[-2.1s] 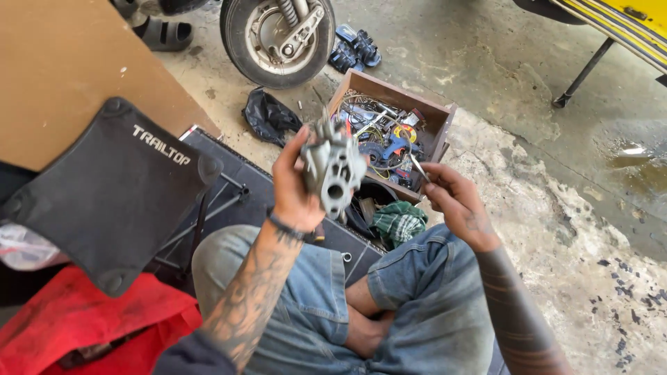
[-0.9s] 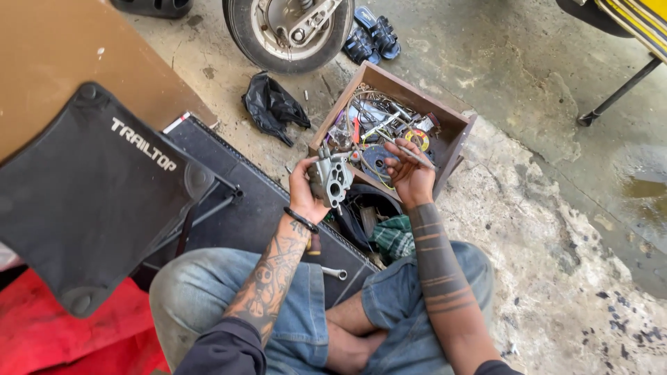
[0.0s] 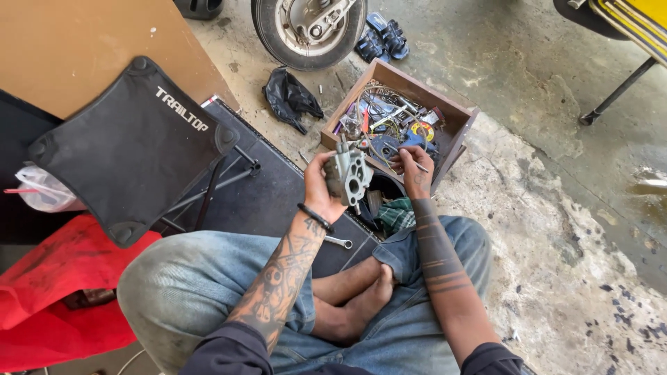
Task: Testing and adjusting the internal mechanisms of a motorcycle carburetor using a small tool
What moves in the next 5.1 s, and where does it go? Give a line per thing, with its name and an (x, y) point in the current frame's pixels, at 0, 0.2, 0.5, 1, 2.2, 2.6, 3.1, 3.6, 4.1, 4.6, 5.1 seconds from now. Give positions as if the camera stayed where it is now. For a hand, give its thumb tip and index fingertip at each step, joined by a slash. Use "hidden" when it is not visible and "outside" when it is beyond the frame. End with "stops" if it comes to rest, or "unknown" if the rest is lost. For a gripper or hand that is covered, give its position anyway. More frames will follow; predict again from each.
grey metal carburetor: (349, 175) (346, 167) (344, 158) (337, 162) (335, 169) (335, 169) (334, 171) (335, 171) (333, 163) (332, 165) (333, 160)
thin metal rod tool: (409, 159) (402, 144) (393, 138) (385, 147) (371, 155) (363, 156) (363, 159) (373, 161) (370, 159) stops
left hand: (334, 149)/(341, 155) (331, 149)/(336, 154) (333, 137)/(340, 141) (325, 146)/(328, 147) (322, 153)/(326, 151) (322, 153)/(328, 150) (320, 156)/(325, 153) (321, 156)/(327, 151) (323, 148)/(329, 144) (320, 152)/(326, 147) (323, 146)/(331, 141)
right hand: (403, 149)/(399, 148) (394, 142)/(396, 134) (386, 135)/(382, 134) (383, 142)/(374, 146) (361, 153)/(359, 153) (352, 152)/(350, 151) (356, 153)/(349, 154) (365, 156)/(360, 159) (363, 153)/(359, 157) stops

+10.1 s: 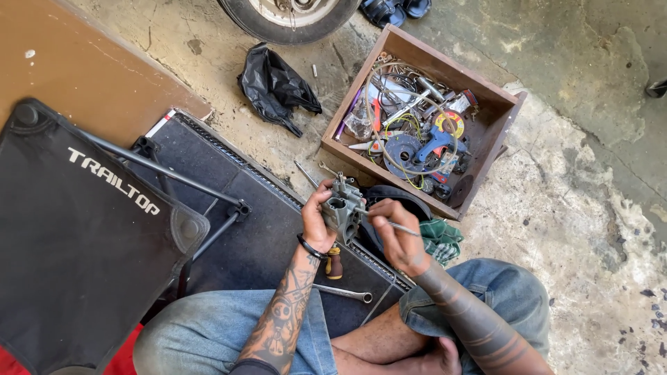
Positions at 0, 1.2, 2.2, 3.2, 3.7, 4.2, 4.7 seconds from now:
right hand: (378, 218)/(369, 217) (387, 215)/(376, 216) (394, 218)/(382, 220) (388, 224)/(379, 222) (393, 213)/(383, 216) stops

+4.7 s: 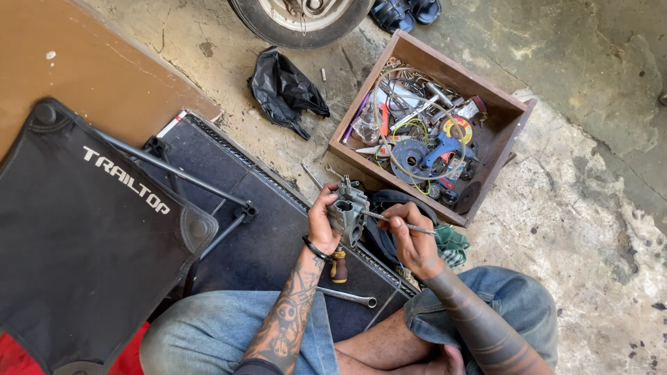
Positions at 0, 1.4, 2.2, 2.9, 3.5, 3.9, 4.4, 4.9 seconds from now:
right hand: (396, 216)/(384, 219) (405, 222)/(392, 230) (411, 220)/(398, 222) (402, 223)/(393, 223) stops

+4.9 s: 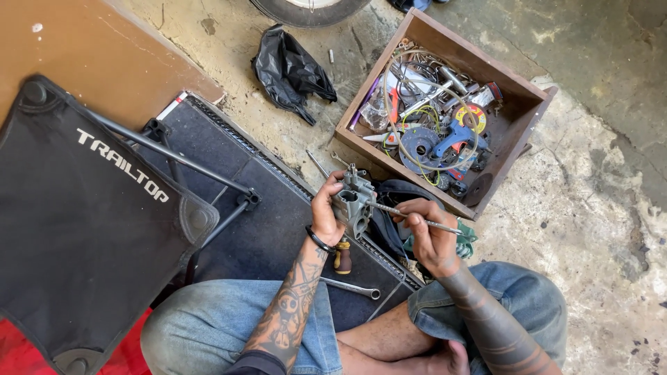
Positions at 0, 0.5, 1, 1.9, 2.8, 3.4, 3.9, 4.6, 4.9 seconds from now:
thin metal rod tool: (416, 218) (415, 223) (412, 222) (411, 221) (417, 221) (415, 217) (405, 226) (388, 227) (384, 224)
left hand: (338, 184)/(347, 172) (339, 185)/(348, 173) (340, 186)/(349, 173) (339, 186)/(348, 173) (335, 185)/(344, 174) (337, 186)/(345, 176) (336, 186)/(343, 174) (328, 183)/(332, 171) (329, 184)/(330, 169)
right hand: (408, 213)/(397, 212) (406, 217)/(394, 214) (407, 217)/(394, 215) (405, 213)/(391, 212) (423, 216)/(405, 218) (417, 209)/(401, 211) (396, 223)/(389, 218) (380, 228)/(375, 216) (378, 226)/(372, 212)

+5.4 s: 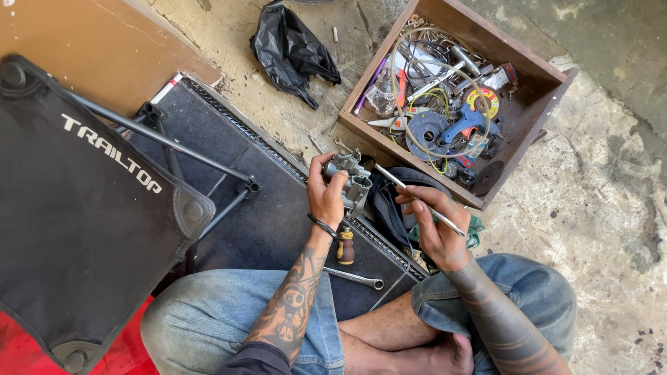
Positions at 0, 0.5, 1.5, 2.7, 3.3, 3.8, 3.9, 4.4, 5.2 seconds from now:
grey metal carburetor: (350, 180) (356, 181) (357, 182) (359, 182) (359, 181) (361, 183) (362, 182) (357, 201) outside
thin metal rod tool: (419, 200) (414, 197) (406, 201) (408, 201) (411, 199) (432, 180) (459, 176) (459, 176) (454, 178)
left hand: (347, 172)/(339, 153) (356, 180)/(349, 156) (358, 180)/(351, 156) (358, 180)/(352, 155) (358, 181)/(351, 155) (360, 181)/(355, 154) (362, 183)/(357, 155) (354, 191)/(354, 164) outside/(333, 356)
right hand: (415, 200)/(404, 187) (408, 199)/(399, 187) (400, 200)/(393, 190) (400, 201)/(393, 192) (407, 196)/(400, 189) (435, 172)/(424, 170) (450, 166)/(438, 164) (461, 166)/(452, 169) (453, 168)/(446, 172)

